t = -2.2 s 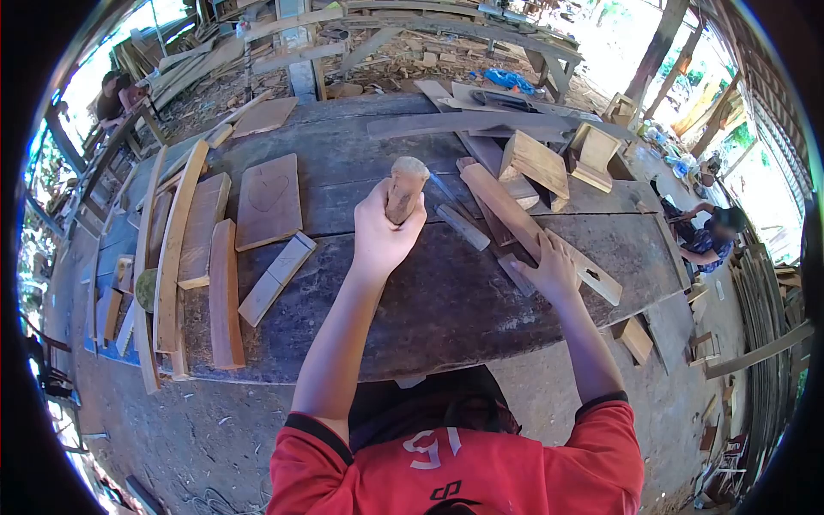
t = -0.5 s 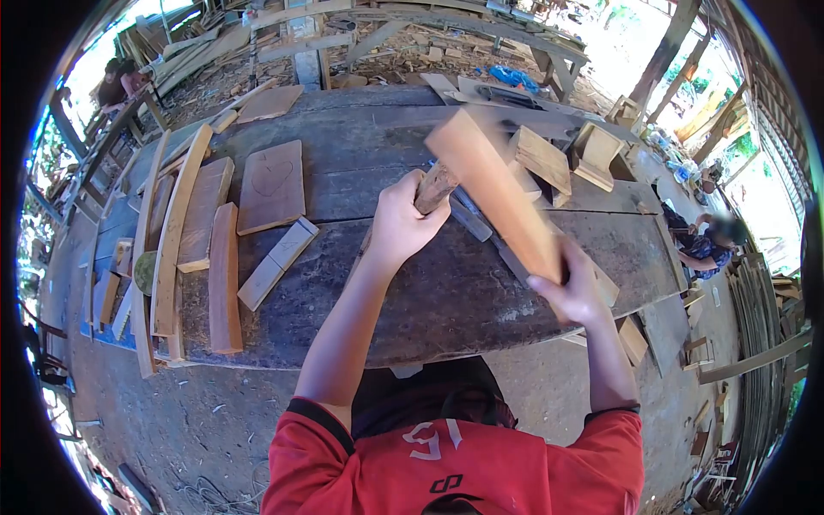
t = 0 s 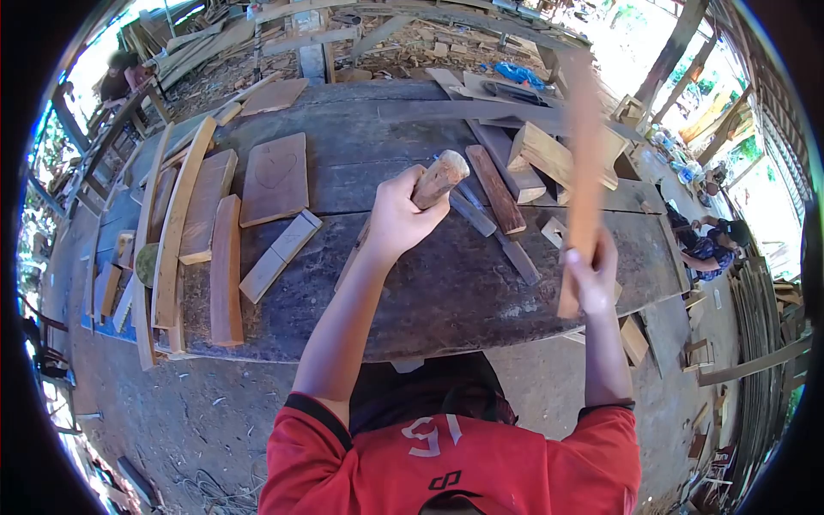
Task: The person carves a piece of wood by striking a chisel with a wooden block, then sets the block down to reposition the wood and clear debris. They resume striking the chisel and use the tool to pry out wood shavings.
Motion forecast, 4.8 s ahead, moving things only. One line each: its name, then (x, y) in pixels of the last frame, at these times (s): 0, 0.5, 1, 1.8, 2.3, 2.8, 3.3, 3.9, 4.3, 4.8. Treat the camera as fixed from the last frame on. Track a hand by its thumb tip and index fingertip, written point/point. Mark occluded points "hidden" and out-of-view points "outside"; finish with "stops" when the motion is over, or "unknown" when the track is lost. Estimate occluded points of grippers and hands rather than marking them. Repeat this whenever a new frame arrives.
wooden-handled chisel: (431, 188) (430, 187) (427, 188) (427, 193) (425, 193) (425, 195) (402, 207) (417, 224) (431, 248) (449, 223)
long reddish wooden striking block: (583, 193) (617, 199) (501, 198) (490, 200) (515, 200) (508, 216) (517, 230) stops
small marked wooden workpiece: (353, 257) (353, 257) (353, 257) (353, 257) (353, 257) (353, 257) (353, 257) (322, 239) (328, 235) (366, 248)
left hand: (446, 193)/(434, 187) (443, 194)/(433, 188) (440, 196)/(428, 191) (438, 205)/(427, 195) (439, 204)/(426, 192) (438, 205)/(425, 194) (416, 225)/(396, 196) (361, 253)/(329, 227) (360, 251)/(328, 227) (391, 267)/(356, 236)
right hand: (564, 252)/(572, 223) (574, 254)/(572, 217) (521, 273)/(536, 231) (513, 280)/(531, 237) (527, 240)/(546, 219) (519, 227)/(537, 206) (413, 206)/(408, 160) (413, 231)/(413, 217) (432, 258)/(432, 240) (457, 206)/(457, 190)

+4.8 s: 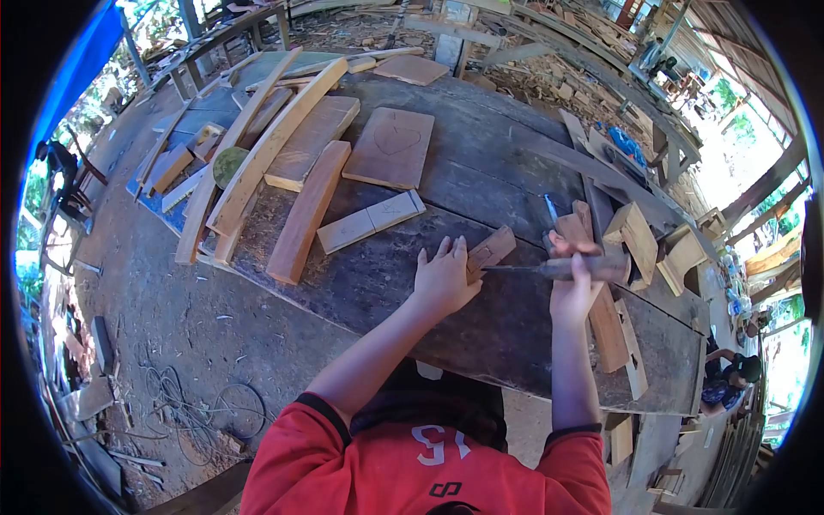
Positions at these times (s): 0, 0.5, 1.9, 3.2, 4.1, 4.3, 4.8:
wooden-handled chisel: (558, 269) (563, 256) (565, 211) (575, 235) (558, 229) stops
long reddish wooden striking block: (601, 303) (601, 303) (601, 303) (600, 284) (592, 271) (682, 307) (674, 324)
small marked wooden workpiece: (479, 257) (480, 259) (408, 232) stops
left hand: (477, 282)/(457, 238) (479, 283)/(458, 240) (598, 251)/(584, 197) (586, 253)/(560, 241) (571, 245)/(555, 231) (567, 244)/(551, 231) (562, 248)/(548, 235)
right hand: (572, 258)/(577, 244) (593, 237)/(584, 244) (528, 210)/(539, 206) (596, 304)/(631, 286) (586, 344)/(604, 317) (649, 341)/(641, 324) (619, 356)/(616, 325)

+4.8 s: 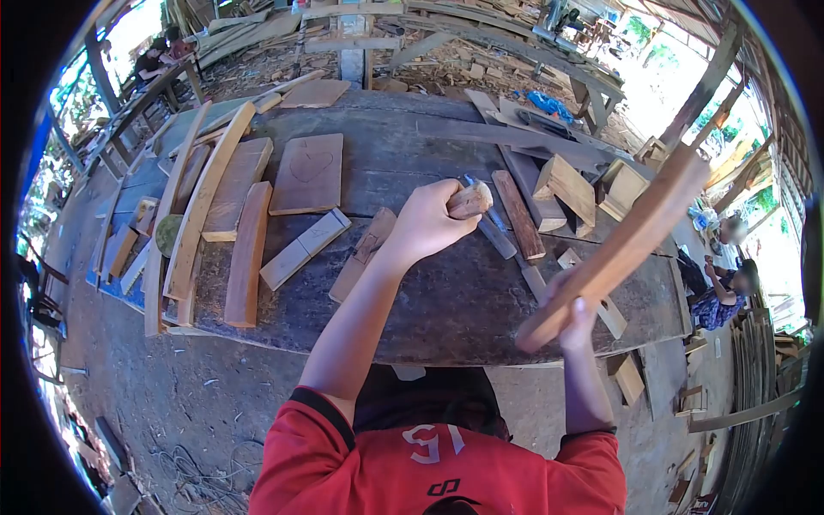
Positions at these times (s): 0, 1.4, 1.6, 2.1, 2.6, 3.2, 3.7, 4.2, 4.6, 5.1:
wooden-handled chisel: (461, 205) (438, 207) (438, 210) (437, 212) (431, 216) (394, 202) (384, 199) (383, 200) (383, 202) (386, 206)
long reddish wooden striking block: (618, 255) (502, 231) (551, 216) (521, 234) (521, 230) (514, 212) (515, 210) (441, 222) (464, 217) (520, 229)
left hand: (474, 218)/(458, 210) (453, 219)/(440, 207) (453, 222)/(439, 209) (448, 225)/(438, 212) (443, 230)/(431, 212) (408, 216)/(399, 198) (403, 210)/(393, 198) (402, 209)/(390, 199) (403, 212)/(390, 201) (406, 217)/(394, 203)
right hand: (567, 302)/(558, 274) (502, 298)/(515, 276) (535, 266)/(545, 254) (528, 269)/(546, 259) (528, 260)/(549, 242) (500, 276)/(518, 236) (485, 274)/(495, 234) (461, 290)/(475, 248) (482, 283)/(493, 245) (529, 255)/(548, 232)

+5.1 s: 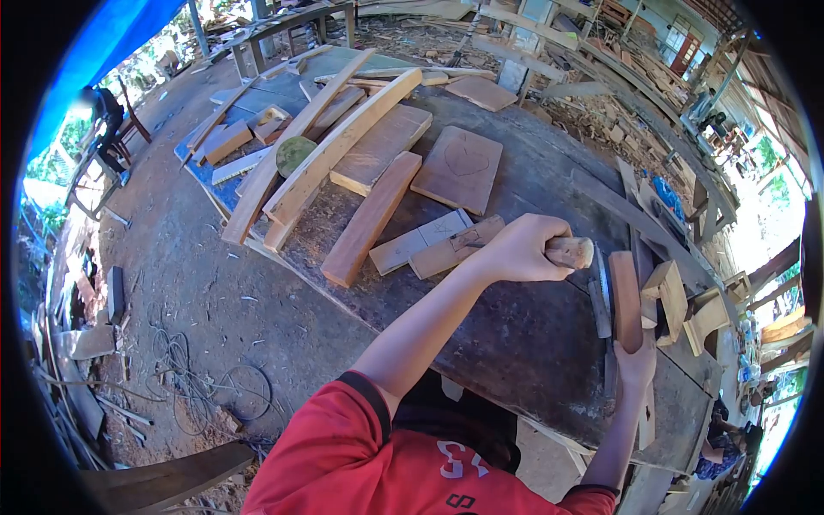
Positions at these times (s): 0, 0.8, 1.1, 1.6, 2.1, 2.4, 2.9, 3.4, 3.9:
wooden-handled chisel: (554, 251) (555, 262) (537, 265) (548, 285) (564, 306) (558, 321) (565, 319) (571, 272) (560, 272)
small marked wooden workpiece: (457, 247) (457, 247) (457, 247) (477, 252) (489, 268) (489, 269) stops
left hand: (567, 271)/(561, 252) (562, 284)/(561, 260) (540, 285)/(539, 240) (480, 275)/(467, 251) (495, 291)/(480, 263) stops
right hand: (621, 344)/(643, 331) (575, 309)/(617, 253) (555, 276)/(570, 237) (572, 292)/(576, 268) (600, 321)/(598, 298) (589, 342)/(586, 322) (606, 336)/(608, 308) (622, 256)/(611, 262) (596, 251)/(592, 255)

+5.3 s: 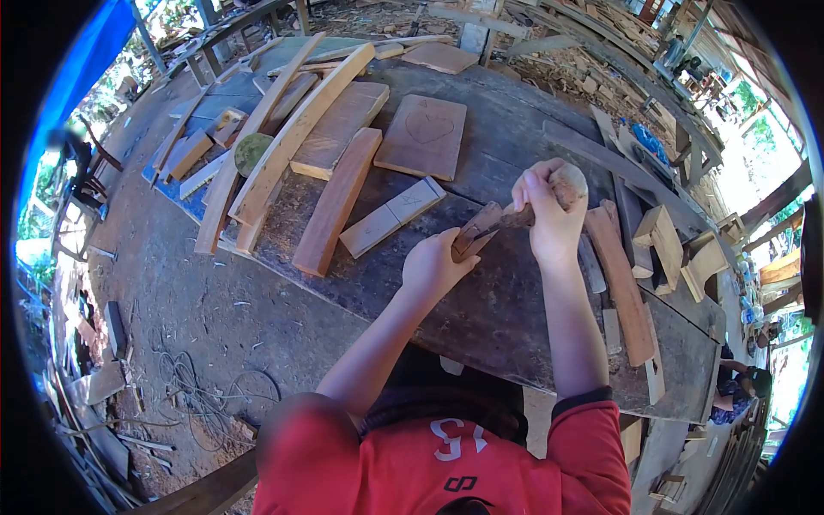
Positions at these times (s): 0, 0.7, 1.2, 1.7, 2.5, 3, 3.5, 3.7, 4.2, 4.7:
wooden-handled chisel: (528, 211) (535, 223) (546, 205) (543, 195) (529, 190) (554, 206) (558, 209) (560, 218) (560, 217) (565, 222)
long reddish wooden striking block: (623, 286) (623, 286) (623, 286) (623, 286) (622, 272) (627, 256) (675, 275) (624, 269) (656, 277) (687, 284)
small marked wooden workpiece: (470, 236) (472, 254) (440, 266) stops
left hand: (478, 260)/(459, 231) (483, 280)/(457, 264) (560, 235)/(550, 194) (558, 210)/(549, 183) (548, 200)/(539, 187) (569, 218)/(558, 200) (570, 225)/(561, 203) (573, 231)/(566, 210) (568, 233)/(562, 212) (572, 241)/(565, 219)
right hand: (525, 170)/(535, 184) (540, 181)/(546, 189) (539, 182)/(537, 159) (542, 237)/(567, 176) (617, 300)/(644, 286) (631, 331)/(655, 274) (636, 346)/(674, 286) (613, 347)/(642, 284) (635, 343)/(674, 294) (641, 342)/(671, 295)

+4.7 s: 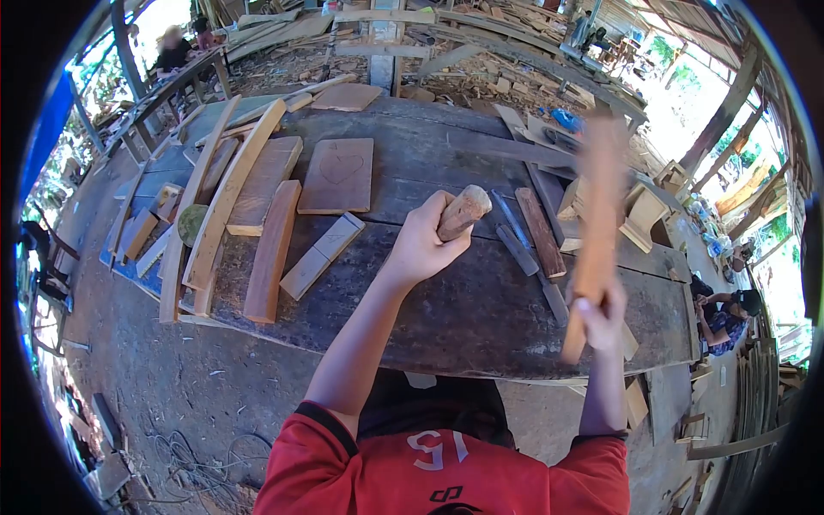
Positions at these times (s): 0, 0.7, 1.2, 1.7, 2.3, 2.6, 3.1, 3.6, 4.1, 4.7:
wooden-handled chisel: (457, 218) (461, 221) (452, 217) (452, 226) (462, 246) (441, 251) (444, 260) (456, 277) (464, 281) (471, 262)
long reddish wooden striking block: (597, 234) (555, 240) (529, 242) (504, 271) (472, 273) stops
small marked wooden workpiece: (361, 286) (361, 286) (361, 286) (361, 286) (361, 286) (361, 286) (378, 266) (376, 263) stops
left hand: (468, 232)/(457, 214) (469, 234)/(458, 217) (462, 232)/(451, 217) (465, 238)/(456, 217) (477, 257)/(469, 232) (440, 274)/(422, 246) (395, 280)/(365, 246) (393, 277)/(365, 245) stops
right hand: (572, 303)/(591, 251) (549, 310)/(566, 259) (536, 302)/(562, 250) (511, 295)/(518, 258) (479, 270)/(508, 213) (471, 248)/(466, 214) (474, 262)/(474, 236) (492, 284)/(495, 262) (500, 290)/(494, 271) (513, 263)/(510, 250)

